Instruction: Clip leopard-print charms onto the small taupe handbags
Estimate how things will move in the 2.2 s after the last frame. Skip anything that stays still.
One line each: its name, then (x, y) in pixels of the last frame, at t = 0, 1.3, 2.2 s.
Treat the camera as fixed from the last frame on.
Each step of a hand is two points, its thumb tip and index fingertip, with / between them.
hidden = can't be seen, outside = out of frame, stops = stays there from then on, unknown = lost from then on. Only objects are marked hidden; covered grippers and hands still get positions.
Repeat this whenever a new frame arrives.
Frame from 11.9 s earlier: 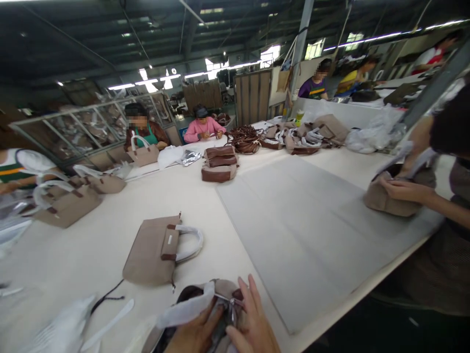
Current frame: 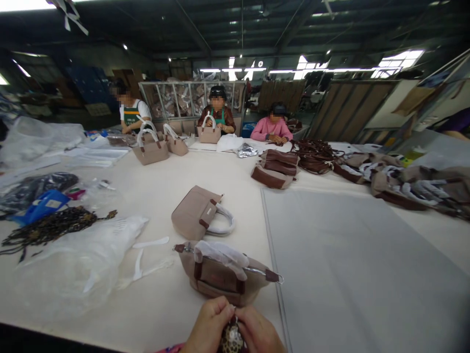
small taupe handbag with wrapped handles: (224, 274) (226, 263) (223, 265)
leopard-print charm with metal ring: (233, 336) (235, 307) (246, 282)
left hand: (237, 307)/(227, 319) (241, 257)/(242, 262) (234, 255)/(235, 263)
right hand: (240, 325)/(230, 322) (242, 313)/(242, 321) (246, 283)/(243, 288)

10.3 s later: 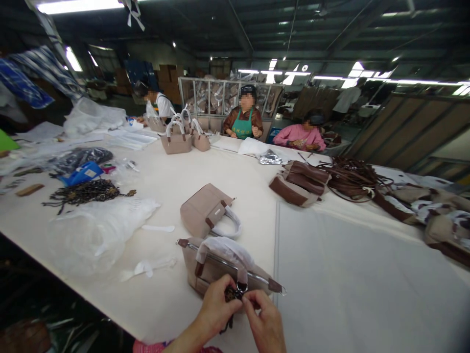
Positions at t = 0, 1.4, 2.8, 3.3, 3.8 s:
leopard-print charm with metal ring: (234, 296) (236, 299) (243, 287) (238, 298) (240, 301)
left hand: (237, 304)/(234, 296) (230, 284)/(231, 297) (240, 275)/(240, 279) (236, 290)/(237, 292) (237, 290)/(237, 292)
right hand: (245, 296)/(244, 305) (245, 300)/(239, 294) unknown

